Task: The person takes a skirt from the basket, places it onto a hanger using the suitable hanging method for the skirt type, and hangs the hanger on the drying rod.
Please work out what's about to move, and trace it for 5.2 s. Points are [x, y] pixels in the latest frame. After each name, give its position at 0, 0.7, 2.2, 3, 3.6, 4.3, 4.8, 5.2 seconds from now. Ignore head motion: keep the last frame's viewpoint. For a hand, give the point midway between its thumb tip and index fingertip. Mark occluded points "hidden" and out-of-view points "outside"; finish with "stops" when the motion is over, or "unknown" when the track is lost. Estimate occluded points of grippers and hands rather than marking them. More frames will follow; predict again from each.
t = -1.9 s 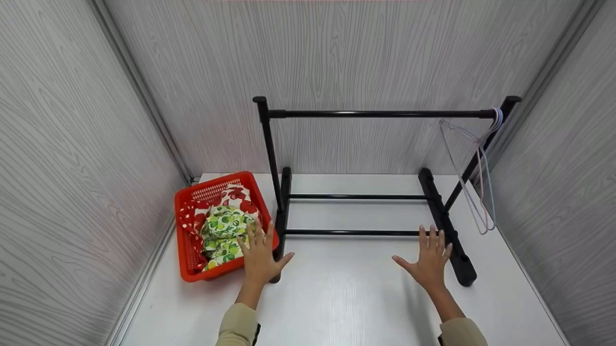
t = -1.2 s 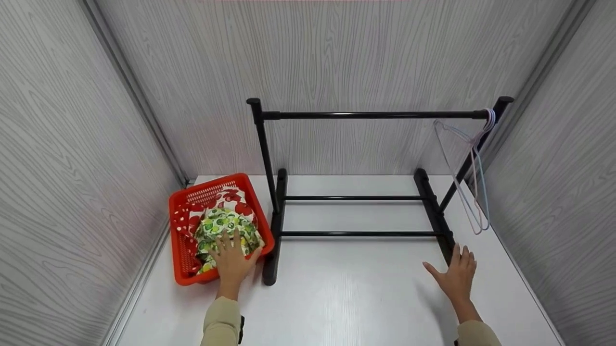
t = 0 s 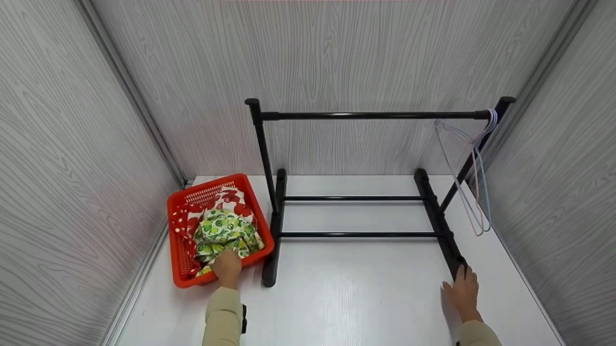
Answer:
green lemon-print skirt: [227, 236] [228, 232] [304, 207] [346, 215] [315, 244] stops
left hand: [232, 249] [209, 226] [270, 170] [314, 174] [298, 210] [277, 223] [267, 233] [282, 229]
right hand: [450, 269] [448, 269] [449, 270] [449, 270] [449, 271] [380, 265] [339, 274] [333, 274]

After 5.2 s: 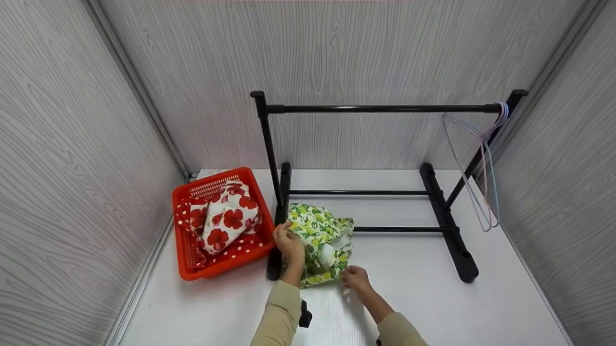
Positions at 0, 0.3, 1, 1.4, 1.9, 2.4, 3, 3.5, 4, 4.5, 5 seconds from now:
green lemon-print skirt: [319, 242] [322, 245] [316, 237] [316, 232] [333, 240] [338, 233] [336, 221] [334, 212] [334, 212] [345, 208] [358, 220]
left hand: [287, 223] [314, 230] [329, 247] [336, 236] [340, 216] [327, 203] [305, 197] [294, 191] [282, 184] [273, 175] [275, 166]
right hand: [338, 268] [341, 256] [340, 246] [342, 237] [348, 232] [364, 229] [379, 235] [394, 221] [406, 194] [417, 182] [440, 172]

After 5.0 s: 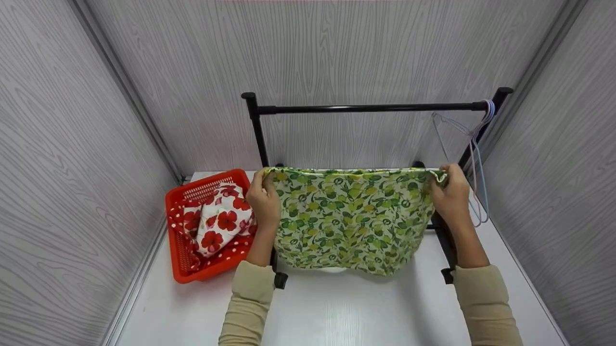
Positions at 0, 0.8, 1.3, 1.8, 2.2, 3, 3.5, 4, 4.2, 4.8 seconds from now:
green lemon-print skirt: [350, 218] [367, 209] [384, 196] [357, 228] [355, 236] [347, 246] [341, 250] [341, 254] [340, 256] [351, 251]
left hand: [267, 167] [286, 158] [301, 163] unknown
right hand: [430, 169] [448, 167] [453, 171] [386, 235] [358, 250] [321, 286] [346, 266] [404, 250] [401, 253] [406, 254]

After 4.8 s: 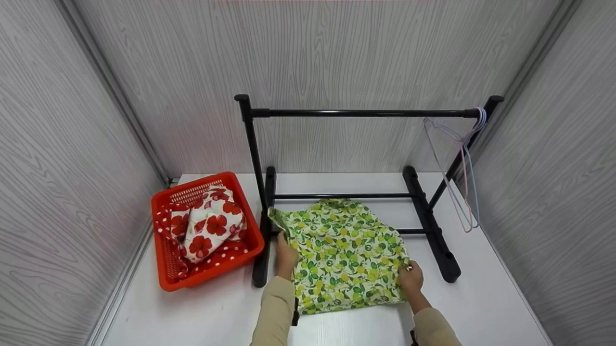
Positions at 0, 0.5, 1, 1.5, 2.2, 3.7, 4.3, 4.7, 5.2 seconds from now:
green lemon-print skirt: [344, 258] [346, 258] [354, 256] stops
left hand: [282, 237] [291, 266] [298, 261] [303, 247] [297, 260] [298, 267] stops
right hand: [399, 260] [403, 267] [413, 270] [416, 275] [441, 223] [452, 199] [450, 197] [449, 199] [444, 202]

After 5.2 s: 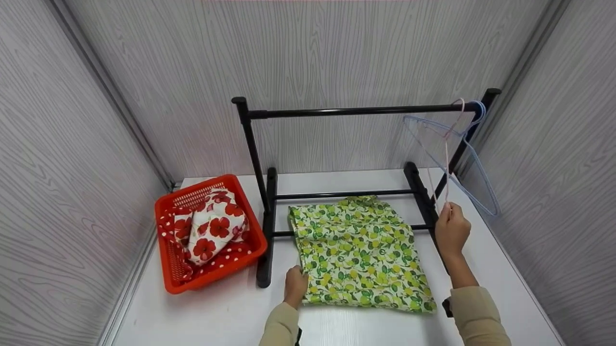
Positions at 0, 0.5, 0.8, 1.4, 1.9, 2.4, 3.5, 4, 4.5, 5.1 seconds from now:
green lemon-print skirt: [357, 255] [357, 255] [357, 255] [357, 255] [357, 255] [357, 255] [346, 240] [342, 236] [341, 235] [344, 241]
pink wire hanger: [442, 161] [433, 161] [429, 166] [425, 181] [412, 199] [417, 214] [420, 220] [421, 222] [405, 219] [375, 222]
left hand: [302, 270] [299, 263] [294, 263] [293, 263] [307, 260] [376, 299] [368, 257] [358, 243] [363, 236] [385, 262]
right hand: [444, 200] [436, 203] [433, 208] [429, 226] [422, 242] [426, 256] [429, 259] [427, 259] [407, 259] [381, 262]

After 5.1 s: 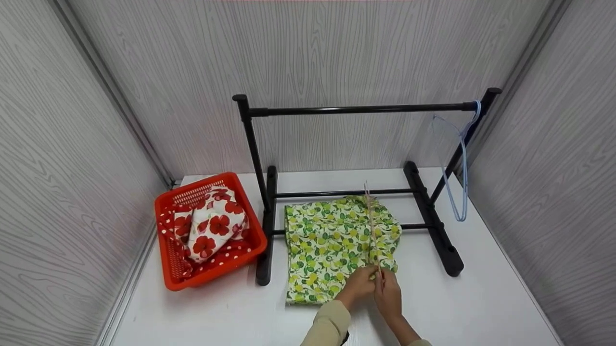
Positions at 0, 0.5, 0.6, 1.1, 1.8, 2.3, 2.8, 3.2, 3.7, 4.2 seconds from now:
green lemon-print skirt: [338, 247] [338, 247] [338, 247] [338, 246] [337, 243] [335, 246] [335, 245] [334, 244] [327, 244] [325, 247]
left hand: [378, 266] [373, 253] [372, 253] [372, 253] [372, 251] [369, 252] [369, 239] [365, 227] [360, 227] [349, 222]
right hand: [374, 266] [372, 270] [376, 268] [385, 262] [376, 247] [372, 252] [376, 249] [370, 245] [375, 235] [367, 235]

